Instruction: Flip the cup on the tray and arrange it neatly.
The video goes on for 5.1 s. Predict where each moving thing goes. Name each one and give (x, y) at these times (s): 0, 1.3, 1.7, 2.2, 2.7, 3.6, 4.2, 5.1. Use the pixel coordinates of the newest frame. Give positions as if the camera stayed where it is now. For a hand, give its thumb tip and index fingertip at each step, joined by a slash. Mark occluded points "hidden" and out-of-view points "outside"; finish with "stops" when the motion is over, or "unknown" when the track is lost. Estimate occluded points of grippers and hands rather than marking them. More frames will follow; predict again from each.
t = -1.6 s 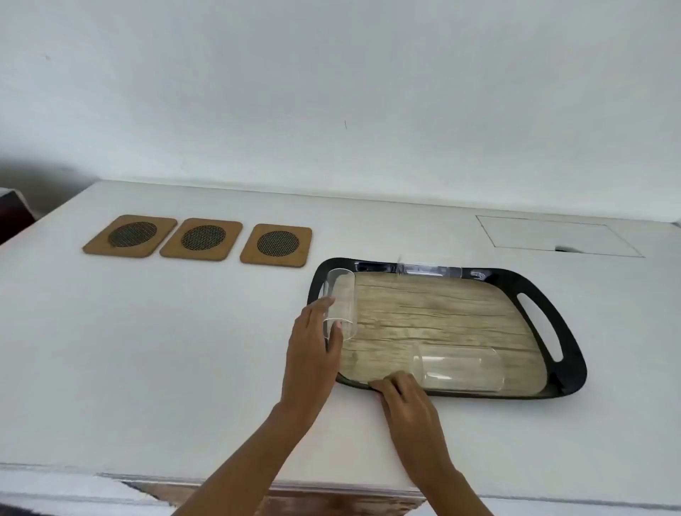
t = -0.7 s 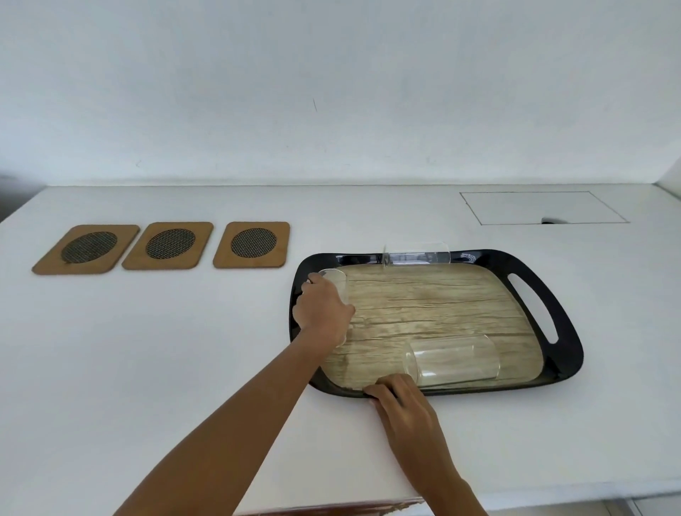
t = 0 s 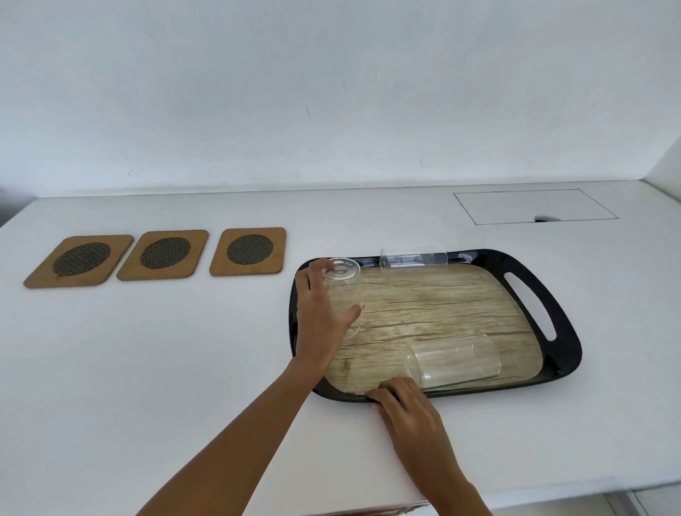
clear drinking glass: (453, 361) (453, 361) (453, 361) (446, 338) (414, 305) (410, 294) stops
clear drinking glass: (414, 256) (414, 256) (414, 256) (414, 256) (414, 256) (414, 256) (414, 256) (428, 252)
left hand: (364, 306)/(336, 267) (423, 354)/(416, 316) (471, 381)/(430, 319) (462, 371)/(432, 327) (451, 313)/(417, 261) (460, 289)/(427, 234) (412, 254)/(408, 236) (428, 266)/(413, 239)
right hand: (382, 410)/(374, 400) (494, 387)/(491, 372) (583, 334)/(602, 321) (561, 321)/(555, 310) (564, 325)/(559, 314) stops

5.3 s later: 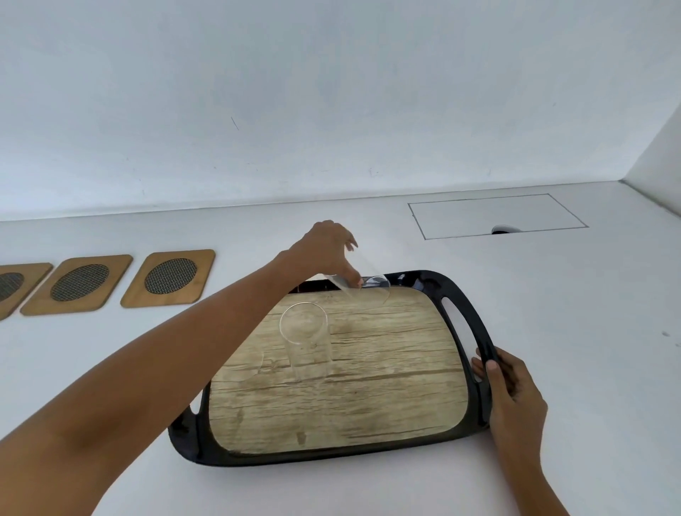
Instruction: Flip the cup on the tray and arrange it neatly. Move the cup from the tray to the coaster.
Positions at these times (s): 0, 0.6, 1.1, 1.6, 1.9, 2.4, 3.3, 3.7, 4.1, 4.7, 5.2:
clear drinking glass: (221, 332) (221, 332) (221, 332) (221, 332) (221, 332) (221, 332) (83, 310) (49, 286) (102, 263) (151, 252) (152, 255)
clear drinking glass: (361, 275) (399, 309) stops
left hand: (363, 282)/(356, 247) (406, 335)/(409, 282) (407, 336)/(408, 282) (407, 303)/(392, 264) (305, 288)/(294, 265) (239, 343)/(200, 296) (98, 318)/(61, 275) (63, 281)/(19, 252) (111, 260)/(82, 231) (155, 252)/(137, 225) (137, 240)/(120, 217)
right hand: (493, 364)/(487, 352) (493, 364)/(488, 351) (493, 363)/(488, 351) (493, 363)/(489, 352) (485, 369)/(496, 347) (327, 419)/(330, 400) (151, 421)/(156, 391) (115, 385)/(134, 345) (122, 364)/(167, 333) (130, 364)/(167, 330) (129, 361)/(165, 329)

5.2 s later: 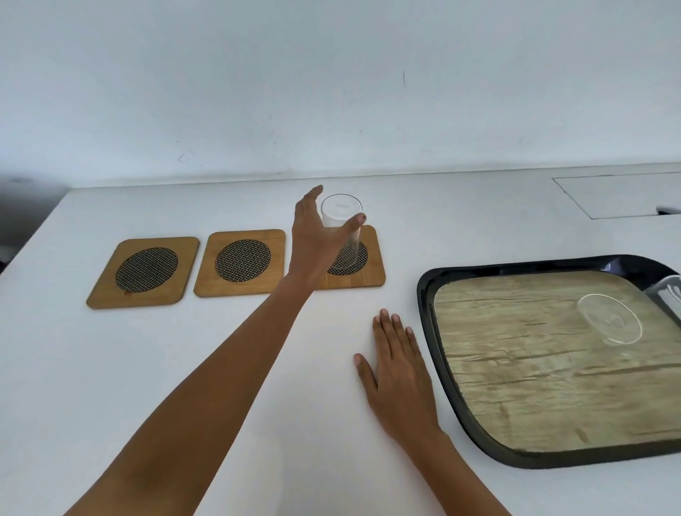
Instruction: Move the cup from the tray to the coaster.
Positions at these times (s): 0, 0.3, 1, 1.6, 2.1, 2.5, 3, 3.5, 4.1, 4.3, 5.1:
clear drinking glass: (596, 329) (596, 329) (596, 329) (594, 334) (461, 294) (280, 279) (209, 274) (229, 235) stops
left hand: (361, 217)/(323, 189) (368, 225)/(332, 197) (608, 374)/(557, 305) (627, 363)/(578, 303) (505, 321)/(448, 263) (323, 293)/(265, 264) (240, 274)/(190, 255) (252, 235)/(210, 215) (251, 237)/(210, 217) (252, 236)/(212, 217) (255, 230)/(202, 202)
right hand: (361, 352)/(382, 316) (377, 360)/(383, 316) (644, 452)/(623, 417) (627, 440)/(610, 418) (506, 377)/(498, 358) (360, 368)/(353, 340) (316, 349)/(328, 316) (312, 344)/(323, 309) (313, 345)/(323, 309) (313, 345)/(323, 309) (315, 345)/(322, 304)

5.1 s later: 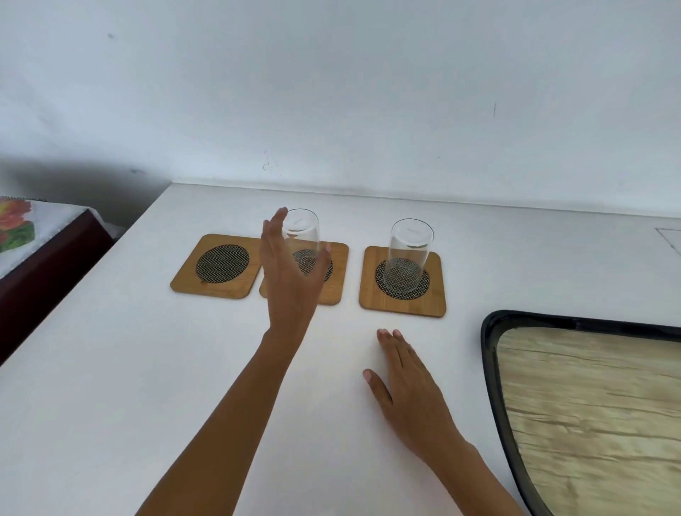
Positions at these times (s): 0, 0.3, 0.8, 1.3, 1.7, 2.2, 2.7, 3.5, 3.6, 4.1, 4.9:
clear drinking glass: outside outside outside outside outside outside (411, 296) (180, 254) (187, 247) (203, 238) (210, 239)
left hand: (328, 244)/(285, 212) (429, 282)/(402, 242) outside outside outside outside (448, 313)/(390, 262) (202, 253)/(166, 233) (207, 248)/(174, 227) (221, 242)/(195, 219) (227, 247)/(201, 221)
right hand: (367, 367)/(379, 326) (460, 405)/(459, 366) outside outside outside outside (496, 430)/(487, 386) (273, 357)/(291, 324) (268, 351)/(288, 320) stops

